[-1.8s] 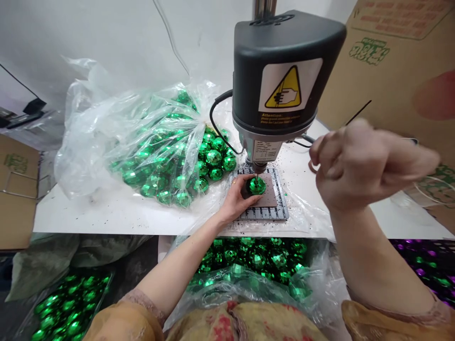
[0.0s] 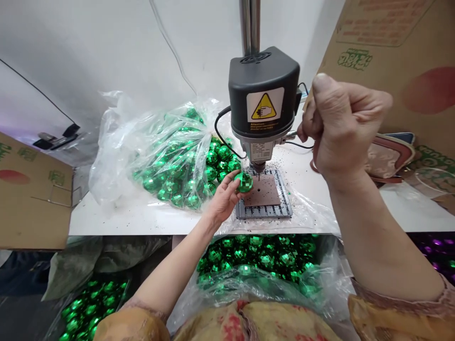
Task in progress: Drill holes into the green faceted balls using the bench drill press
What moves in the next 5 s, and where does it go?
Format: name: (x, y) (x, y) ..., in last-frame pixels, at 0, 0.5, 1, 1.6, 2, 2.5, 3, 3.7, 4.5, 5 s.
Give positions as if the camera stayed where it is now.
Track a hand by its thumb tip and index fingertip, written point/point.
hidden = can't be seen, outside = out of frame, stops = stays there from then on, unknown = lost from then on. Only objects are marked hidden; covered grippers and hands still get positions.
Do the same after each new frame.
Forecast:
green faceted ball: (244, 182) (253, 187) (259, 182) (261, 184) (261, 185) (261, 184) (261, 184) hidden hidden hidden
green faceted ball: (234, 167) (234, 167) (234, 167) (234, 167) (234, 167) (234, 167) (234, 167) (234, 167) (239, 167) (252, 178)
left hand: (239, 177)/(239, 170) (256, 190)/(249, 176) (263, 189)/(255, 174) (266, 193)/(258, 177) (266, 194)/(258, 177) (266, 194)/(257, 177) (266, 193)/(258, 177) (242, 260)/(244, 245) (245, 168)/(244, 160) (252, 175)/(249, 168)
right hand: (317, 74)/(315, 131) (324, 80)/(316, 133) (329, 74)/(318, 130) (322, 98)/(317, 147) (322, 122)/(318, 166) (310, 146)/(316, 174) (315, 113)/(316, 157) (313, 64)/(314, 104) (304, 52)/(311, 106) (314, 51)/(319, 105)

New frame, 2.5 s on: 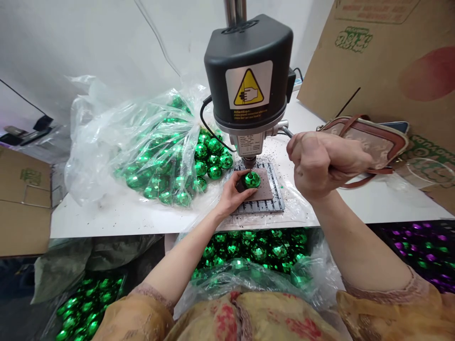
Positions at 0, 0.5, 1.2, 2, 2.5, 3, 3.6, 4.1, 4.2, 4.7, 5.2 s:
drill press feed lever: (287, 132) (286, 129) (287, 123) (287, 120) (288, 121) (290, 119) (289, 118) (286, 131) stops
green faceted ball: (226, 162) (226, 162) (226, 162) (229, 161) (242, 173) (249, 175) (252, 180) stops
left hand: (257, 189)/(249, 172) (258, 189)/(249, 172) (233, 258)/(235, 242) (236, 162)/(235, 154) (242, 171)/(240, 162) (253, 181)/(245, 168) (259, 186)/(250, 172) stops
right hand: (303, 139)/(309, 171) (310, 99)/(310, 153) (308, 33)/(309, 87) (298, 13)/(305, 90) (311, 14)/(314, 88) (305, 10)/(310, 89) (302, 3)/(310, 90) (322, 88)/(313, 150) (323, 107)/(316, 159) (308, 138)/(311, 170) unknown

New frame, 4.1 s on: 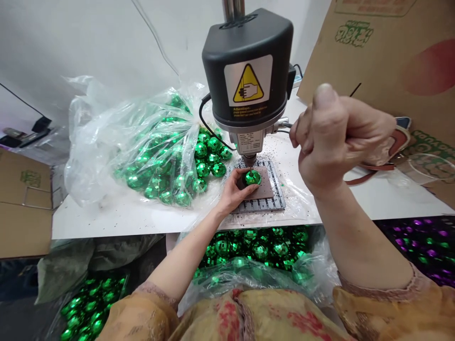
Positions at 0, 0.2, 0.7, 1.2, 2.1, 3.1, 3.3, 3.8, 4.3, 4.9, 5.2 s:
drill press feed lever: (287, 127) (287, 127) (287, 129) (286, 127) (284, 122) (294, 121) (293, 121) (293, 120) (289, 126) (289, 128) (289, 133)
green faceted ball: (219, 170) (219, 170) (219, 170) (219, 170) (219, 170) (243, 175) (247, 177) (252, 178) stops
left hand: (260, 185)/(250, 171) (259, 185)/(250, 171) (258, 185)/(250, 171) (260, 184)/(249, 171) (213, 197)/(224, 190) (245, 175)/(242, 165) (250, 180)/(247, 167) (259, 183)/(250, 170) stops
right hand: (325, 82)/(314, 146) (325, 101)/(317, 155) (309, 134)/(312, 167) unknown

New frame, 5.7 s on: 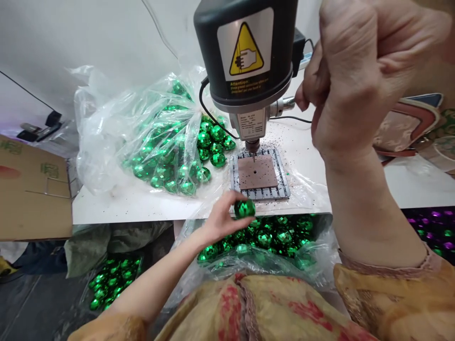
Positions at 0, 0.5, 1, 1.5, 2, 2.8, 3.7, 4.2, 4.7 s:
drill press feed lever: (292, 100) (290, 98) (295, 96) (298, 93) (301, 88) (293, 102) (296, 97) (291, 98) (290, 94)
green faceted ball: (218, 159) (227, 158) (236, 157) (250, 162) (257, 165) (256, 165) (254, 167) hidden hidden
left hand: (253, 215)/(248, 201) (224, 176)/(229, 166) (239, 162)/(233, 147) (251, 165)/(247, 154) (261, 173)/(253, 157) (260, 175)/(252, 158) (259, 175)/(248, 161) (241, 238)/(242, 228) (224, 150)/(224, 144)
right hand: outside/(329, 79) outside/(315, 87) outside/(317, 90) outside/(321, 93) unknown

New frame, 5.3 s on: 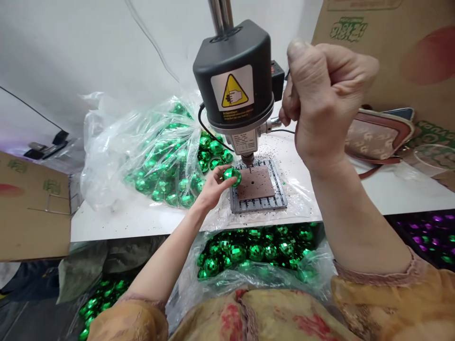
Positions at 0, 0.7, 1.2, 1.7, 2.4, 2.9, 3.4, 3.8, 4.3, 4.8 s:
drill press feed lever: (277, 121) (285, 118) (286, 117) (281, 116) (275, 126) (277, 128) (273, 126) (271, 130) (270, 126) (275, 124)
green faceted ball: (232, 176) (244, 177) (247, 176) (252, 177) (253, 178) (254, 179) (253, 179) (229, 245) hidden hidden
left hand: (236, 176)/(231, 166) (250, 185)/(243, 167) (253, 182)/(246, 166) (260, 183)/(250, 169) (260, 184)/(250, 170) (259, 185)/(250, 170) (260, 183)/(249, 170) (235, 251)/(233, 238) (217, 186)/(221, 180) (240, 185)/(235, 168)
right hand: (287, 40)/(295, 104) (304, 32)/(296, 111) (300, 35)/(301, 112) (293, 37)/(299, 112) (300, 109)/(304, 153) (291, 132)/(309, 160) (293, 88)/(303, 137) (294, 47)/(301, 113) (296, 61)/(297, 116) (297, 61)/(299, 119)

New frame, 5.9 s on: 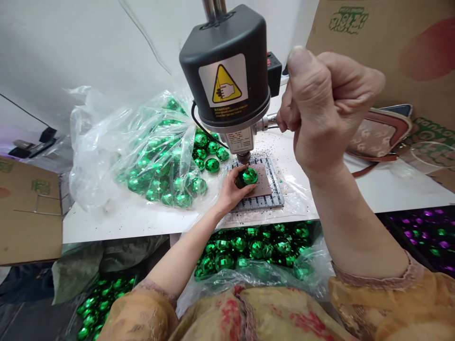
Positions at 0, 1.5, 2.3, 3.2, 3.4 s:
green faceted ball: (249, 177) (250, 177) (233, 194) (232, 205) (233, 206)
left hand: (255, 184)/(247, 167) (257, 184)/(247, 168) (241, 199)/(229, 189) (239, 211)/(232, 202) (237, 212)/(234, 204)
right hand: (294, 45)/(297, 119) (285, 95)/(296, 143) (278, 22)/(286, 78) (284, 18)/(286, 78) (283, 18)/(287, 77)

